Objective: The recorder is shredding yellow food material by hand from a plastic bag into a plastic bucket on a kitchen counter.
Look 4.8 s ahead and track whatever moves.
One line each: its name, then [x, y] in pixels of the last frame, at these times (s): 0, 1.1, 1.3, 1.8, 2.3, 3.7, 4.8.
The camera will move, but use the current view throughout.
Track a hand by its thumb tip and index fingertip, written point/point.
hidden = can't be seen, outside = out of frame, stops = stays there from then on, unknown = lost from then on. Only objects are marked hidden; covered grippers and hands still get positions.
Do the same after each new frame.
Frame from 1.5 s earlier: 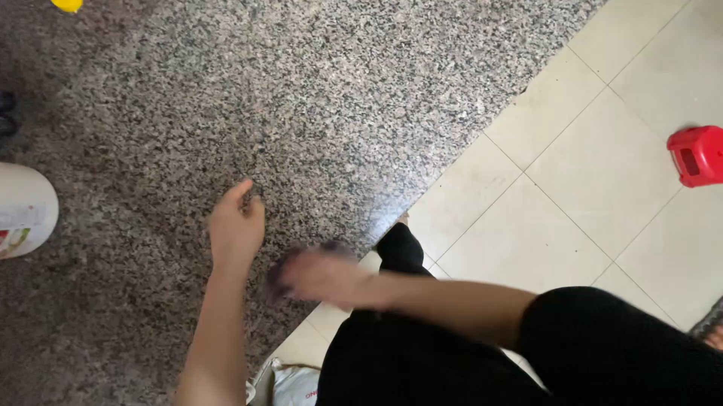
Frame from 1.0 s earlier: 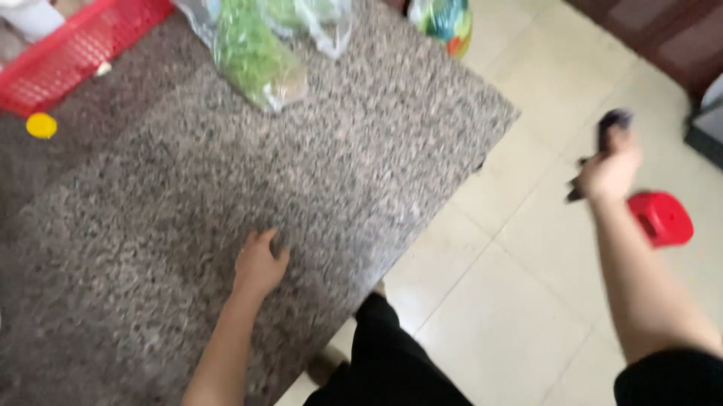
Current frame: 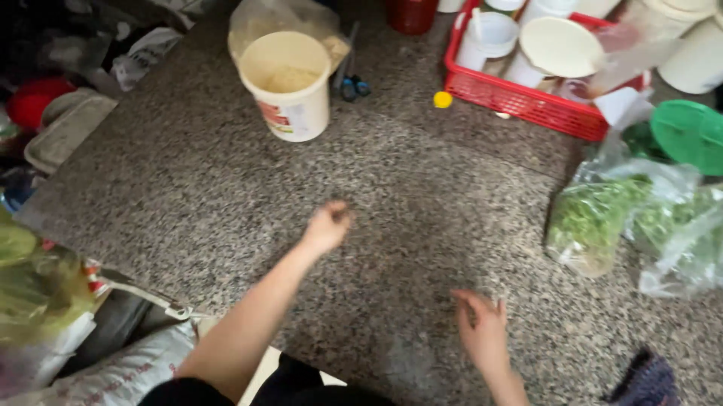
white plastic bucket: [288, 83] [388, 155] [417, 165] [418, 172] [434, 174] [503, 199] [567, 212]
clear plastic bag of yellow food: [288, 23] [288, 23] [288, 23] [288, 23] [47, 75] [244, 252] [432, 317]
left hand: [350, 216]/[347, 211] [325, 179]/[324, 153] [293, 134]/[292, 136] [187, 80]/[127, 45] [159, 23]/[96, 17] [368, 247]/[371, 215] [404, 232]/[425, 180]
right hand: [462, 307]/[455, 294] [466, 156]/[472, 135] [453, 142]/[470, 116] [441, 156]/[466, 111] [461, 158]/[482, 116] [575, 185]/[576, 169] [522, 273]/[544, 219]

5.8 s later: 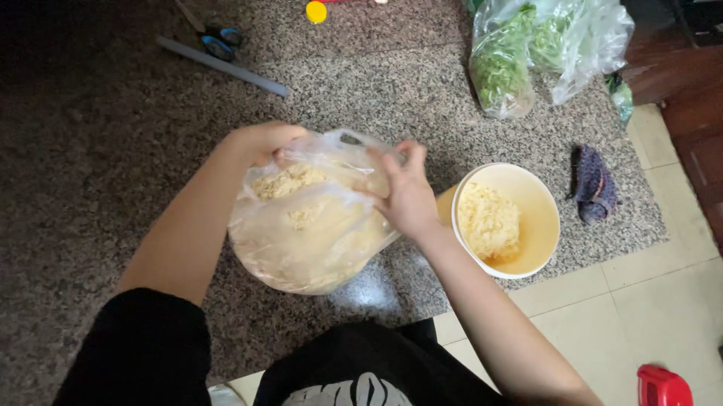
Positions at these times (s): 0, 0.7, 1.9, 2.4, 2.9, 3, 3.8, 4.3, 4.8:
white plastic bucket: [502, 220] [502, 220] [493, 197] [464, 215] [458, 224] stops
small piece of yellow food: hidden hidden hidden [339, 204] [501, 188] [500, 193] [504, 197] stops
left hand: [311, 136]/[303, 148] [288, 249]/[290, 263] [330, 206]/[332, 206] [358, 205]/[352, 205] [495, 192]/[492, 188] [494, 197]/[492, 194] stops
right hand: [376, 189]/[380, 162] [360, 219]/[352, 201] [547, 175]/[551, 165] [515, 190]/[520, 178] [506, 206]/[511, 203] [506, 205]/[512, 201] [512, 206]/[515, 203] [518, 209]/[523, 208] [506, 212]/[512, 209]

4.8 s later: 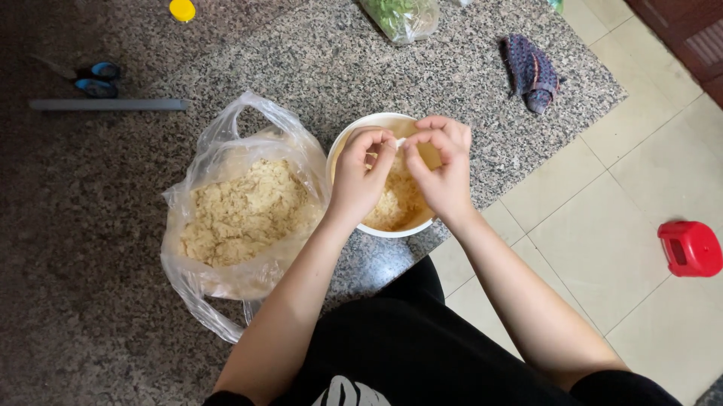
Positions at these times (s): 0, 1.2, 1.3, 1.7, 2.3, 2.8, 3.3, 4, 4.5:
small piece of yellow food: hidden hidden hidden hidden hidden hidden [276, 162] [384, 144] [377, 150]
left hand: [392, 144]/[391, 141] [323, 174]/[317, 163] [281, 190]/[276, 185] [272, 223]/[270, 223] [268, 219]/[264, 218] [247, 224]/[243, 222] [275, 171]/[268, 165] [379, 144]/[376, 139] [372, 155]/[368, 150]
right hand: [407, 151]/[410, 147] [413, 144]/[414, 145] [413, 145]/[413, 146] [414, 143]/[415, 145] [414, 143]/[415, 145] [414, 144]/[413, 146] [409, 148]/[409, 147] [394, 158]/[397, 147] [387, 163]/[388, 150]

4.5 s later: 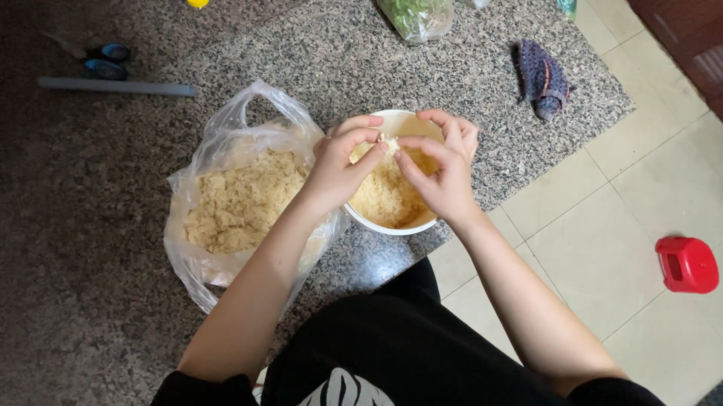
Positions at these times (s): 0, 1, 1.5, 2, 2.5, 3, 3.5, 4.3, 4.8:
small piece of yellow food: [389, 144] [406, 142] [402, 140] [396, 137] [399, 139] [398, 141] [404, 140] hidden hidden
left hand: [383, 149]/[379, 143] [400, 157]/[394, 150] [400, 151]/[393, 146] [390, 142]/[385, 138] [399, 151]/[390, 145] [392, 150]/[386, 146] [391, 152]/[385, 146] [393, 146]/[384, 142] [272, 182]/[267, 176]
right hand: [398, 158]/[399, 144] [410, 148]/[412, 145] [408, 151]/[410, 145] [422, 142]/[422, 140] [407, 152]/[410, 144] [425, 140]/[427, 140] stops

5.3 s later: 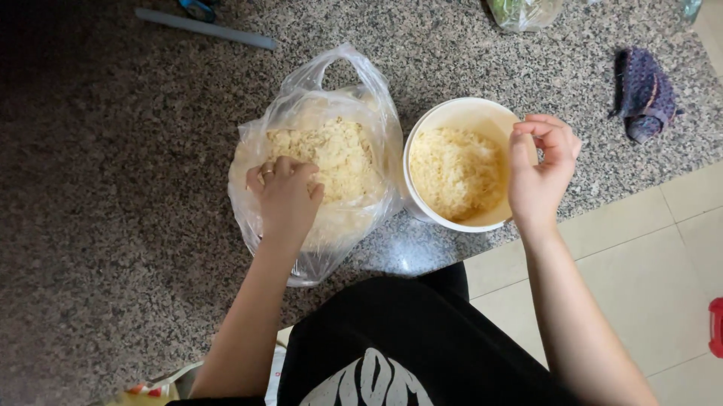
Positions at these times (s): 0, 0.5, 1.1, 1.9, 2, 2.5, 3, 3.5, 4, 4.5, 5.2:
small piece of yellow food: hidden hidden [504, 122] [495, 126] [494, 124] [494, 124] [498, 129] [493, 129] [495, 133] [501, 129] [492, 130]
left hand: [318, 189]/[315, 175] [314, 162]/[313, 160] [497, 126]/[498, 120] [492, 127]/[489, 124] [491, 127]/[488, 123] [490, 128]/[488, 122] [495, 136]/[491, 130] [485, 136]/[481, 130] [487, 134]/[484, 130] [489, 132]/[490, 125] [491, 140]/[483, 136]
right hand: [517, 135]/[517, 133] [516, 133]/[515, 134] [515, 134]/[511, 133] [510, 142]/[516, 140] [519, 140]/[524, 141] [525, 135]/[532, 135] [501, 139]/[509, 135] [513, 138]/[518, 135] [506, 140]/[511, 138] [501, 138]/[507, 135] [495, 142]/[499, 138]

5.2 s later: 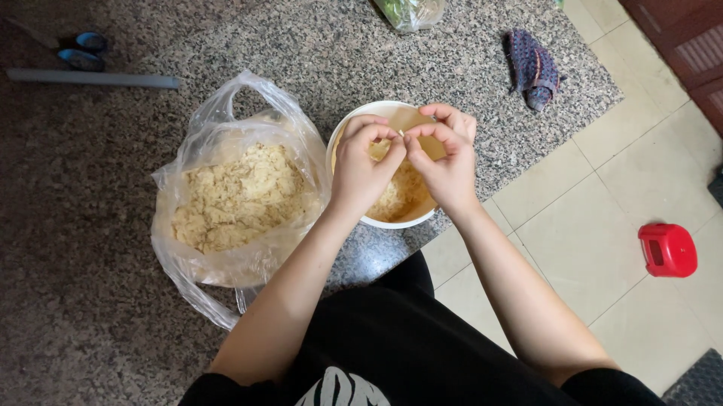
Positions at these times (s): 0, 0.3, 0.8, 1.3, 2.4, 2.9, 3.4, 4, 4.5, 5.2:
small piece of yellow food: hidden hidden hidden hidden hidden hidden hidden [385, 117] [394, 130] [391, 127]
left hand: [402, 143]/[394, 140] [401, 145]/[394, 143] [395, 143]/[388, 132] [394, 143]/[390, 136] [274, 189]/[267, 182] [257, 183]/[254, 182] [241, 183]/[237, 179] [381, 123]/[378, 108] [396, 139]/[392, 121] [387, 137]/[376, 105]
right hand: [407, 143]/[410, 140] [410, 143]/[414, 140] [426, 136]/[431, 126] [427, 137]/[423, 137] [420, 136]/[415, 145] [406, 138]/[411, 145] [407, 140]/[406, 139] [408, 138]/[406, 130] [404, 140]/[407, 136] [419, 131]/[425, 125]

